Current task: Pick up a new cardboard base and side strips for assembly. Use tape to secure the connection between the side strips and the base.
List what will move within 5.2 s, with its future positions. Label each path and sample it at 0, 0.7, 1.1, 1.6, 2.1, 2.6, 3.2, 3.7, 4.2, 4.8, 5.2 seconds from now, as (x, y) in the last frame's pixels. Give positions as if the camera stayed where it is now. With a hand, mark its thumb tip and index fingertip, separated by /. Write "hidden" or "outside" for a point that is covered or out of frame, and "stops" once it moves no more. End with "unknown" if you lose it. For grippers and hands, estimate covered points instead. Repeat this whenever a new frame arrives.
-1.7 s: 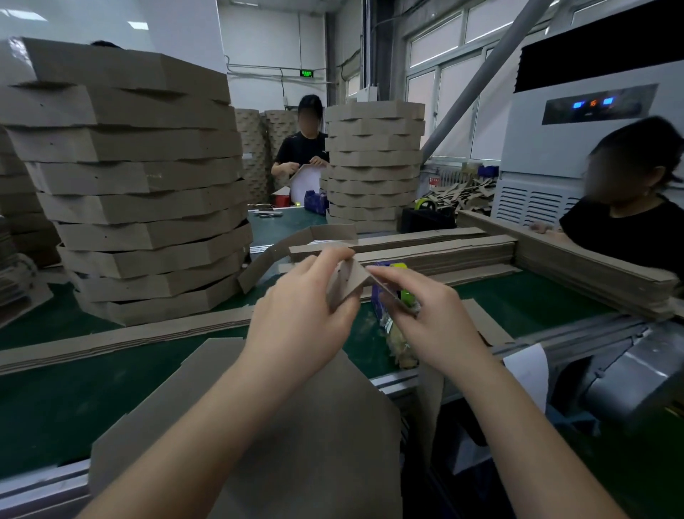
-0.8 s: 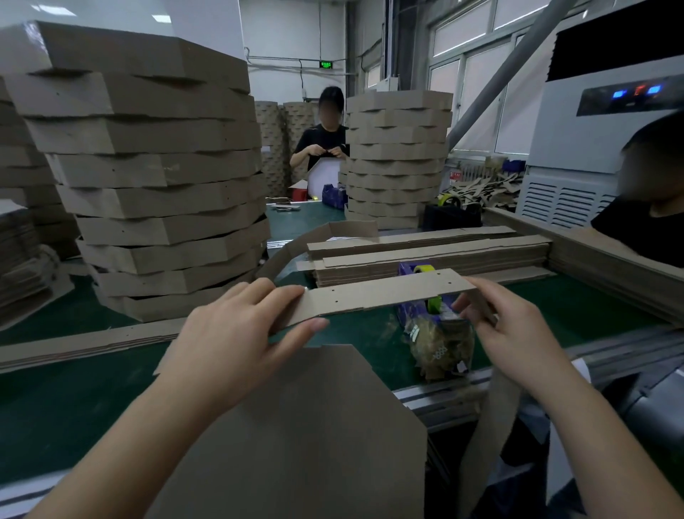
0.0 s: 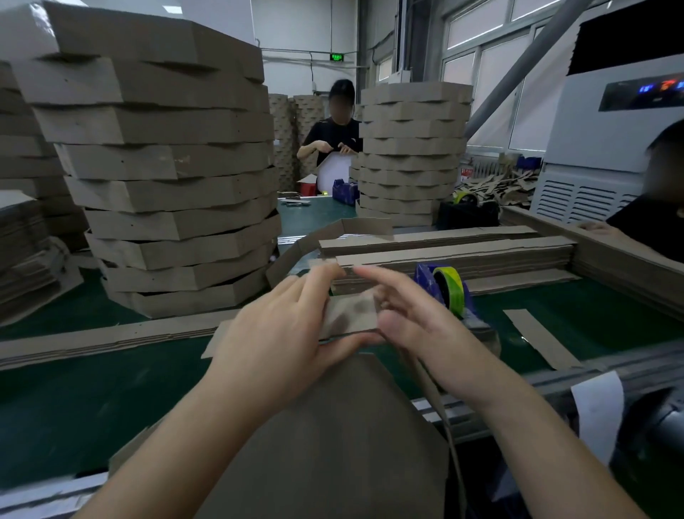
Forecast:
long creased cardboard strip: (353, 315) (322, 329) (317, 346) (302, 359) (315, 363) (357, 376) (376, 378) (377, 378) (374, 376) (362, 378) (362, 379)
octagonal cardboard base: (310, 455) (296, 471) (299, 479) (296, 493) (297, 492) (305, 496) (308, 505) (313, 501) (310, 497) (290, 504) (290, 508)
piece of clear tape: hidden hidden hidden hidden hidden hidden hidden hidden (489, 359) (340, 391) (336, 412)
left hand: (372, 330)/(343, 276) (284, 370)/(251, 374) (277, 383)/(221, 371) (263, 393)/(230, 334) (280, 372)/(288, 343) (328, 387)/(354, 359) (337, 391)/(366, 363) (338, 391)/(365, 364) (342, 390)/(362, 362) (318, 399)/(345, 363) (316, 405)/(336, 363)
right hand: (364, 333)/(350, 273) (366, 348)/(350, 319) (371, 360)/(348, 336) (356, 372)/(332, 347) (356, 392)/(332, 352) (369, 399)/(346, 360) (474, 307)/(472, 317) (475, 307)/(483, 315) (495, 360)/(500, 378) (334, 393)/(325, 411) (335, 392)/(333, 428)

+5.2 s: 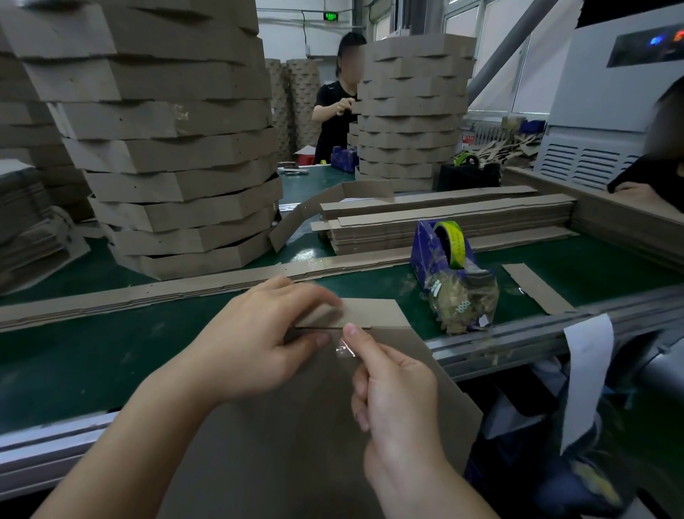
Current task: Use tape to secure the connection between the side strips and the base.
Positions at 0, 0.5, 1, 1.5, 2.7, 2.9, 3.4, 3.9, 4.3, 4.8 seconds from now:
long creased cardboard strip: (369, 314) (371, 314) (368, 316) (362, 314) (336, 335) (324, 340) (371, 343) (363, 337) (374, 333) (378, 332)
octagonal cardboard base: (305, 433) (301, 437) (307, 459) (311, 455) (320, 442) (313, 450) (313, 447) (310, 440) stops
piece of clear tape: (345, 342) (339, 331) (347, 324) hidden hidden hidden hidden hidden hidden hidden
left hand: (326, 335)/(344, 302) (354, 307)/(332, 328) (368, 323)/(339, 331) (338, 369)/(346, 312) (263, 389)/(267, 331) (265, 385)/(287, 330) (349, 361)/(358, 334) (333, 357)/(349, 332) (337, 350)/(352, 326) (341, 350)/(355, 327)
right hand: (343, 326)/(342, 356) (338, 339)/(328, 351) (344, 346)/(328, 379) (384, 293)/(376, 323) (384, 331)/(363, 317) (361, 334)/(346, 321) (389, 332)/(368, 330) (377, 323)/(361, 315) (492, 245)/(488, 252) (468, 257)/(471, 257)

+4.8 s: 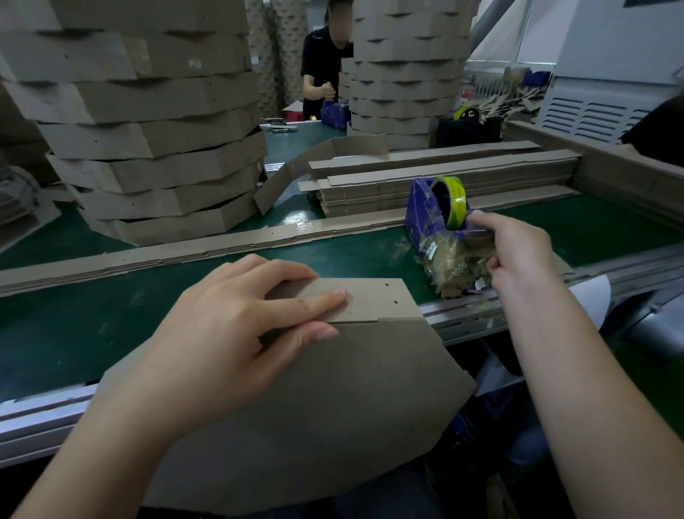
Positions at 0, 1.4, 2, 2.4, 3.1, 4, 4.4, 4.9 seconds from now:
long creased cardboard strip: (369, 300) (359, 298) (359, 298) (363, 299) (355, 303) (344, 315) (347, 323) (373, 323)
octagonal cardboard base: (294, 412) (287, 420) (281, 422) (290, 421) (298, 416) (295, 429) (296, 435) (298, 435)
piece of clear tape: hidden (341, 313) (333, 322) (333, 326) hidden hidden hidden hidden
left hand: (327, 320)/(343, 295) (314, 324)/(321, 312) (312, 319)/(348, 306) (355, 314)/(325, 326) (339, 358)/(323, 313) (258, 363)/(286, 298) (304, 354)/(329, 319) (335, 345)/(354, 321)
right hand: (467, 217)/(470, 217) (345, 320)/(329, 340) (335, 342)/(313, 355) (332, 349)/(306, 355) (391, 288)/(364, 301) (399, 309)/(382, 296) (373, 321)/(363, 310) (383, 293)/(357, 286)

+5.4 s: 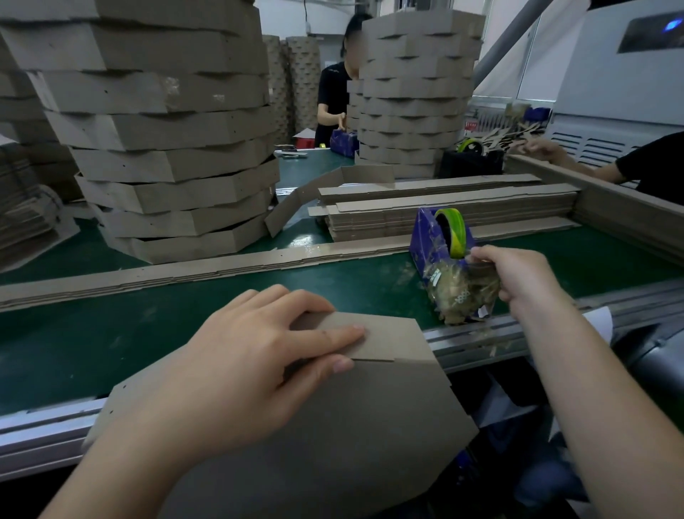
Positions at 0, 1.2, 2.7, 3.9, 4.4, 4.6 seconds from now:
long creased cardboard strip: (385, 338) (381, 327) (366, 325) (350, 303) (354, 320) (366, 310)
octagonal cardboard base: (305, 444) (306, 436) (288, 452) (321, 425) (308, 430) (299, 428)
left hand: (344, 354)/(362, 335) (346, 345)/(347, 337) (358, 352)/(336, 336) (290, 353)/(289, 310) (344, 331)/(354, 307) (343, 325)/(343, 311)
right hand: (469, 246)/(468, 258) (335, 372)/(346, 368) (423, 331)/(403, 361) (391, 292)/(386, 294) (345, 296)/(346, 298) (376, 287)/(369, 294)

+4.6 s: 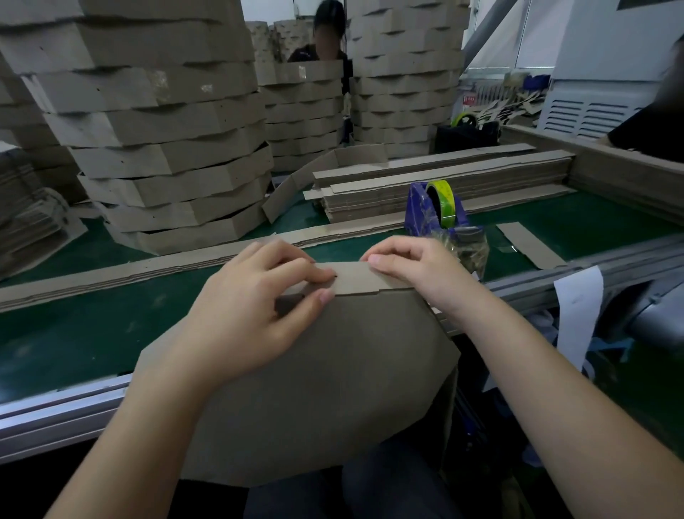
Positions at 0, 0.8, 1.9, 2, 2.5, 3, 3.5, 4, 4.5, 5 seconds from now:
long creased cardboard strip: (355, 277) (369, 282) stops
piece of clear tape: hidden hidden hidden hidden (475, 251) (470, 259) (362, 294) (363, 295) (365, 295) (356, 300)
left hand: (331, 288)/(333, 280) (340, 295)/(343, 293) (341, 298)/(343, 297) (342, 299)/(344, 299) (343, 297)/(343, 297) (342, 299)/(344, 298) (334, 317)/(337, 296) (338, 321)/(345, 288) (331, 321)/(359, 283) (322, 316)/(349, 300)
right hand: (365, 257)/(359, 264) (397, 234)/(389, 238) (464, 207)/(474, 214) (467, 205)/(477, 211) (474, 245)/(477, 250) (483, 256)/(478, 257) (354, 306)/(355, 318) (355, 301)/(370, 341) (351, 307)/(350, 328) (345, 313)/(343, 325)

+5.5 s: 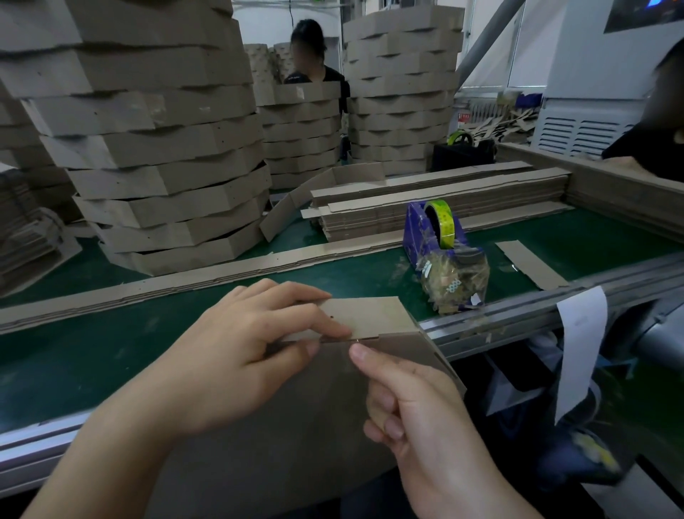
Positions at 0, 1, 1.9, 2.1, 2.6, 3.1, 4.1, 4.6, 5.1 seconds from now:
long creased cardboard strip: (372, 318) (366, 317) (350, 316) (343, 322) (373, 334) (382, 327) (380, 318) (381, 317) (375, 314)
octagonal cardboard base: (294, 428) (293, 440) (311, 422) (301, 432) (306, 430) (301, 432) (306, 415) (305, 419) (296, 426)
piece of clear tape: (355, 335) hidden (307, 316) hidden hidden hidden hidden hidden hidden
piece of clear tape: hidden hidden hidden hidden hidden hidden (468, 235) (450, 269) (360, 318)
left hand: (320, 339)/(353, 330) (334, 361)/(337, 325) (266, 370)/(282, 303) (286, 360)/(309, 309) (341, 347)/(362, 329) (343, 349)/(363, 330) (344, 339)/(363, 324) (350, 345)/(358, 325) (334, 357)/(343, 327)
right hand: (344, 356)/(352, 384) (404, 297)/(396, 290) (389, 295)/(390, 318) (369, 299)/(375, 323) (353, 307)/(360, 322) (480, 224)/(472, 237) (478, 243)/(481, 243) (449, 274)/(451, 274) (361, 341)/(342, 352)

